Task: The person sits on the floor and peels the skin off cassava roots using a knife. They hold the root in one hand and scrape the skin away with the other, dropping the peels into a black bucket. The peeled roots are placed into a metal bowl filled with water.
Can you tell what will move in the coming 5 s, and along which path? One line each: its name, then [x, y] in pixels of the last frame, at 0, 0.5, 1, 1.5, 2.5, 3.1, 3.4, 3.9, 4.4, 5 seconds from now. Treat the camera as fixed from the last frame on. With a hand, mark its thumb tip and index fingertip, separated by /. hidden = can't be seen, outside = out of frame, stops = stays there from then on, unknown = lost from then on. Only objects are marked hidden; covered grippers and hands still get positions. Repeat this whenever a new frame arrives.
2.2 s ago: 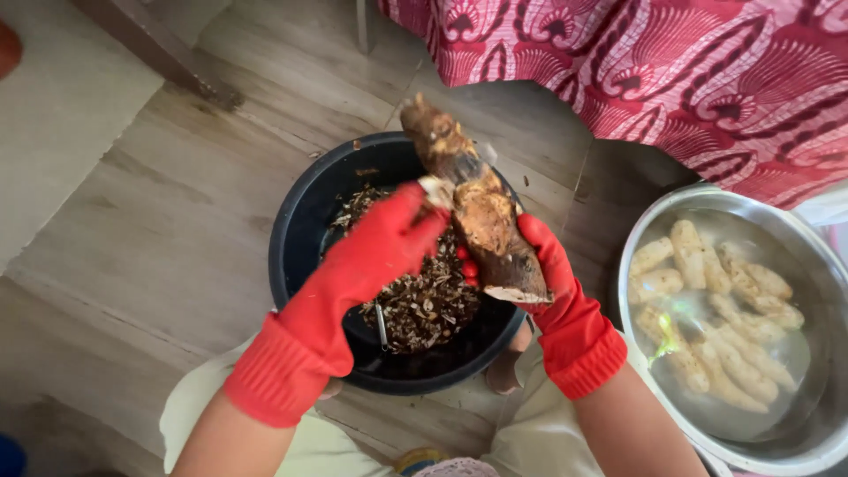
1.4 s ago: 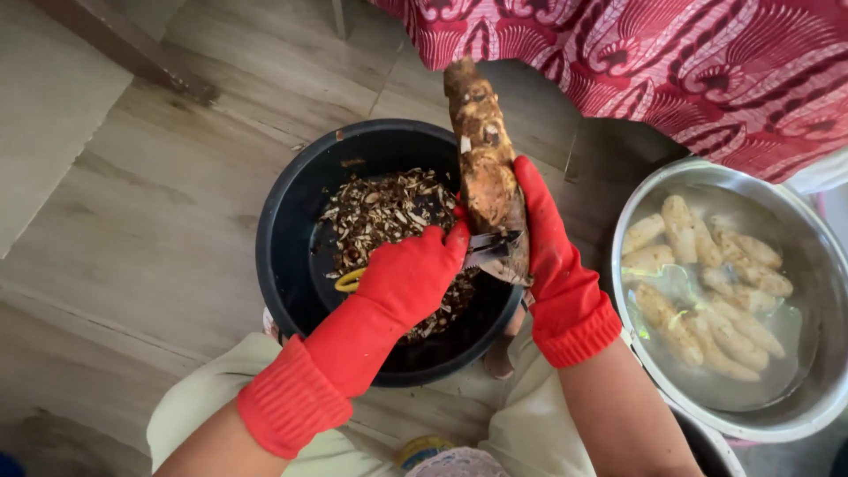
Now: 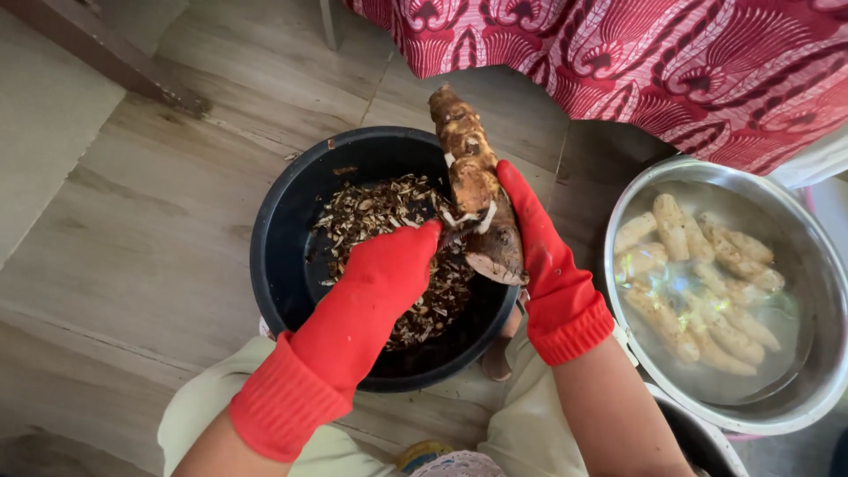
brown-skinned cassava root: [477, 188] [476, 202] [473, 199] [472, 206] [471, 203] [461, 205] [465, 201] [469, 194] [473, 183] [516, 185]
yellow-handled peeler: [421, 238] [395, 240] [384, 230] [380, 233] [394, 229] [411, 213] [403, 235] [423, 225] [414, 225] [366, 203]
left hand: [423, 256]/[433, 221] [414, 238]/[424, 200] [435, 203]/[405, 205] [424, 200]/[398, 207] [412, 233]/[424, 196] [425, 205]/[424, 205] [420, 239]/[428, 200] [430, 225]/[436, 189] [436, 200]/[431, 190] [409, 168]/[396, 157]
right hand: [504, 223]/[512, 169] [478, 249]/[486, 180] [482, 285]/[502, 184] [484, 270]/[491, 182] [484, 274]/[506, 182] [466, 265]/[490, 180] [481, 209]/[456, 183] [474, 241]/[485, 181] [501, 156]/[450, 168] [538, 150]/[478, 151]

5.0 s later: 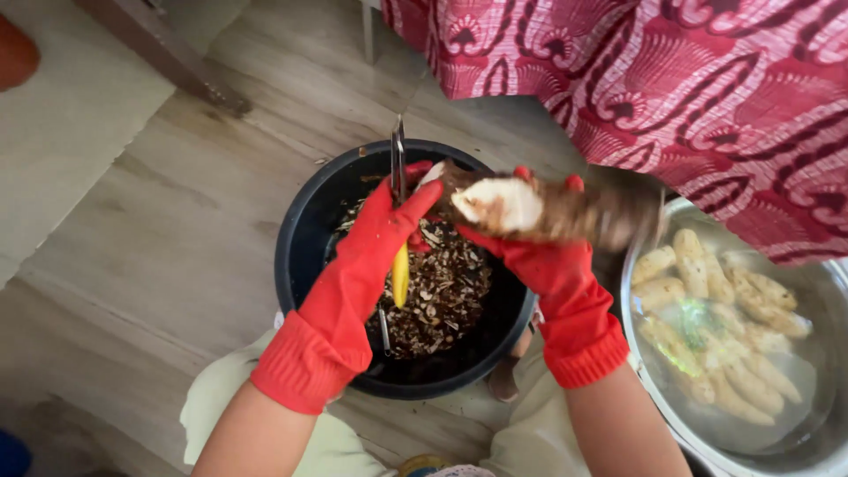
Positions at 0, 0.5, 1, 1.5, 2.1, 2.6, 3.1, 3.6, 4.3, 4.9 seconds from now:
brown-skinned cassava root: [543, 209] [508, 240] [510, 245] [510, 247] [509, 243] [503, 242] [505, 248] [505, 246] [501, 247] [493, 247]
yellow-handled peeler: [399, 215] [437, 228] [426, 255] [415, 268] [405, 259] [433, 223] [408, 250] [407, 243] [416, 247] [439, 221]
left hand: [444, 186]/[430, 173] [442, 232]/[445, 195] [446, 256]/[453, 228] [431, 267]/[445, 236] [422, 256]/[433, 236] [443, 230]/[445, 216] [431, 242]/[433, 227] [437, 231]/[427, 221] [437, 234]/[436, 214] [457, 228]/[456, 219]
right hand: [566, 177]/[508, 174] [521, 206]/[486, 187] [526, 198]/[473, 200] [515, 198]/[462, 201] [511, 192]/[470, 197] [502, 251]/[504, 205] [506, 200]/[481, 194] [507, 195]/[466, 201] [508, 201]/[476, 207] [512, 207]/[493, 192]

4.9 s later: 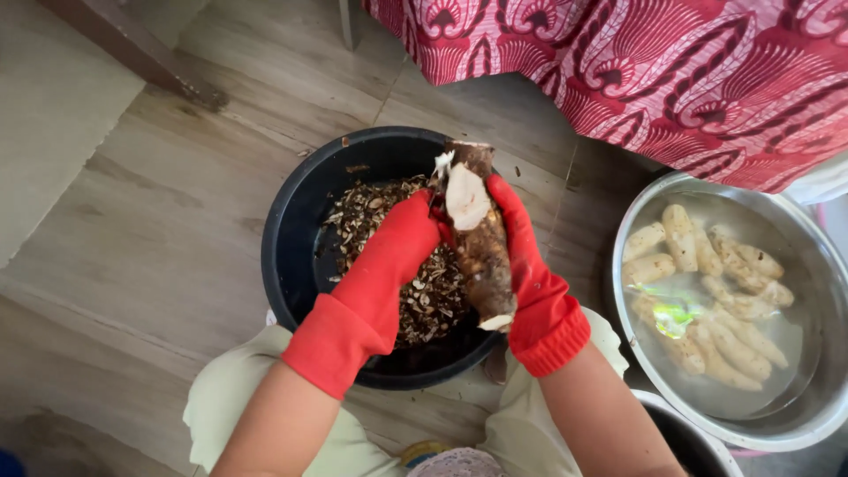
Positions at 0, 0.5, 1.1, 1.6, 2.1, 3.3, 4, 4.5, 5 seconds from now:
brown-skinned cassava root: [480, 235] [492, 235] [486, 236] [495, 248] [495, 266] [474, 332] [477, 327] [478, 343] [481, 329]
yellow-handled peeler: [424, 212] [402, 252] [405, 236] [400, 243] [403, 253] [379, 276] [384, 296] [387, 255] [371, 308]
left hand: [443, 218]/[441, 209] [426, 246]/[437, 225] [421, 230]/[426, 200] [419, 242]/[430, 213] [420, 247]/[434, 228] [400, 255]/[400, 256] [401, 287]/[407, 269] [399, 256]/[397, 245] [398, 289]/[408, 281]
right hand: [496, 192]/[476, 178] [504, 214]/[495, 185] [520, 188]/[462, 186] [514, 193]/[458, 209] [501, 215]/[453, 229] [477, 305]/[451, 301] [485, 299]/[462, 291] [475, 288]/[448, 303] [484, 289]/[446, 300]

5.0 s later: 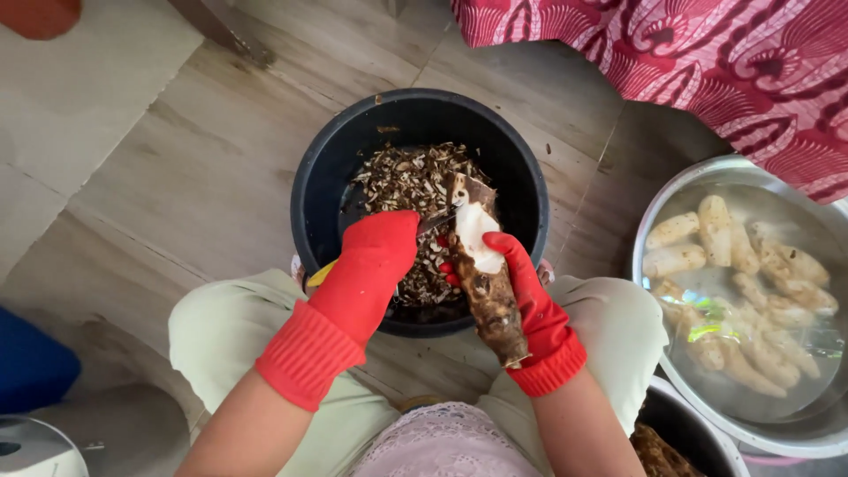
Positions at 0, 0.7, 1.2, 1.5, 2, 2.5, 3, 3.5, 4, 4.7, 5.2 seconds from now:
brown-skinned cassava root: [484, 269] [479, 261] [479, 262] [481, 265] [481, 273] [480, 267] [482, 274] [482, 262] [477, 255] [464, 267] [469, 254]
yellow-handled peeler: [384, 244] [377, 229] [410, 231] [392, 225] [406, 220] [415, 220] [402, 220] [406, 246] [411, 274] [426, 226] [433, 235]
left hand: [411, 228]/[422, 224] [405, 235]/[399, 205] [427, 251]/[427, 220] [415, 240]/[422, 213] [426, 221]/[424, 224] [431, 214]/[436, 210] [414, 214]/[426, 215] [444, 191]/[431, 181] [460, 263]/[442, 231] [461, 212]/[436, 204] [464, 211]/[443, 218]
right hand: [491, 230]/[455, 240] [485, 231]/[455, 233] [480, 228]/[452, 232] [486, 224]/[453, 233] [482, 225]/[446, 244] [483, 241]/[457, 239] [492, 241]/[461, 241] [496, 211]/[451, 229] [496, 209]/[447, 226] [470, 199]/[440, 242] [468, 202]/[430, 238]

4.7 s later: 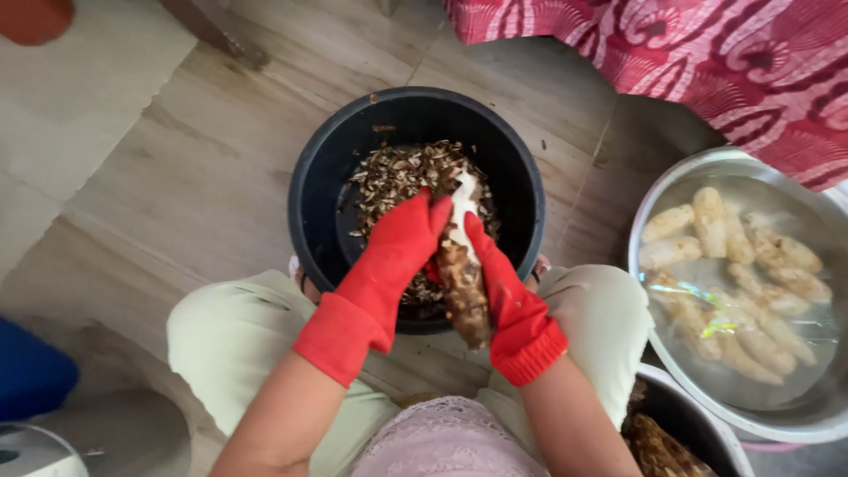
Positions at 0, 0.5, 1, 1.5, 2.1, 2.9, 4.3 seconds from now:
brown-skinned cassava root: [462, 257] [467, 244] [478, 238] [471, 243] [477, 243] [470, 255] [464, 269]
yellow-handled peeler: [424, 217] [431, 227] [437, 236] [429, 240] [429, 231] [423, 199] [402, 195]
left hand: [459, 202]/[433, 195] [462, 201]/[440, 210] [467, 225]/[445, 215] [458, 233]/[440, 210] [463, 219]/[448, 208] [457, 185]/[447, 186] [422, 171]/[435, 143]
right hand: [468, 189]/[438, 233] [466, 192]/[429, 229] [499, 184]/[457, 217] [484, 192]/[441, 233] [489, 195]/[452, 227] [490, 211]/[443, 244] [477, 221]/[431, 268]

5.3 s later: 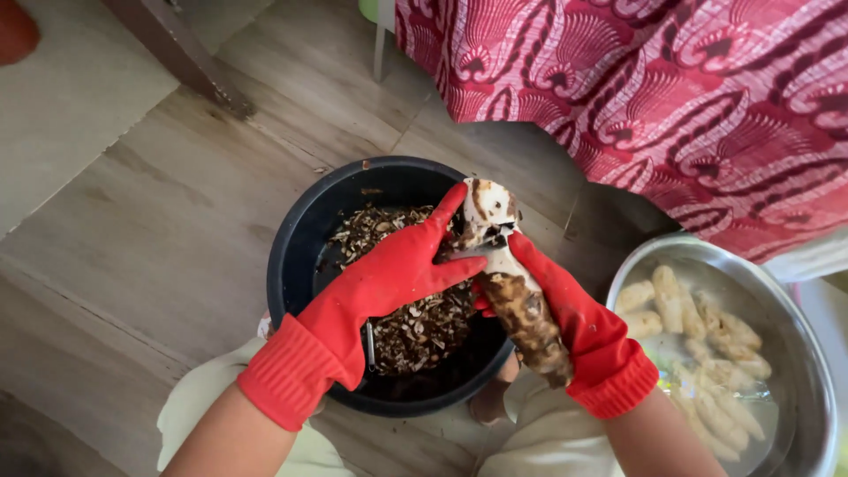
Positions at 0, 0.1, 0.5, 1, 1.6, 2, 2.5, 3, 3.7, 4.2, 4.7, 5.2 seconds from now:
brown-skinned cassava root: [513, 282] [510, 271] [497, 263] [491, 273] [497, 283] [496, 260] [500, 245] [489, 252] [501, 247] [498, 250] stops
yellow-handled peeler: [437, 254] [434, 243] [430, 227] [421, 217] [416, 225] [421, 232] [447, 267] [445, 235] [443, 250] [443, 235] [440, 246] [438, 258]
left hand: [480, 268]/[464, 184] [481, 251]/[460, 172] [475, 225]/[452, 160] [468, 210]/[453, 177] [454, 227]/[455, 187] [471, 193]/[452, 185] [488, 266]/[472, 212] [488, 200]/[469, 202] [482, 243]/[470, 200] [487, 218]/[471, 198] [483, 234]/[465, 205] [480, 247]/[471, 217]
right hand: [516, 232]/[479, 281] [511, 219]/[474, 271] [486, 215]/[461, 254] [484, 226]/[458, 273] [498, 308]/[493, 242] [502, 220]/[467, 253] [523, 198]/[465, 210] [515, 203]/[470, 215] [504, 208]/[487, 196] [519, 195]/[463, 220] [503, 183]/[464, 223] [525, 210]/[472, 220]

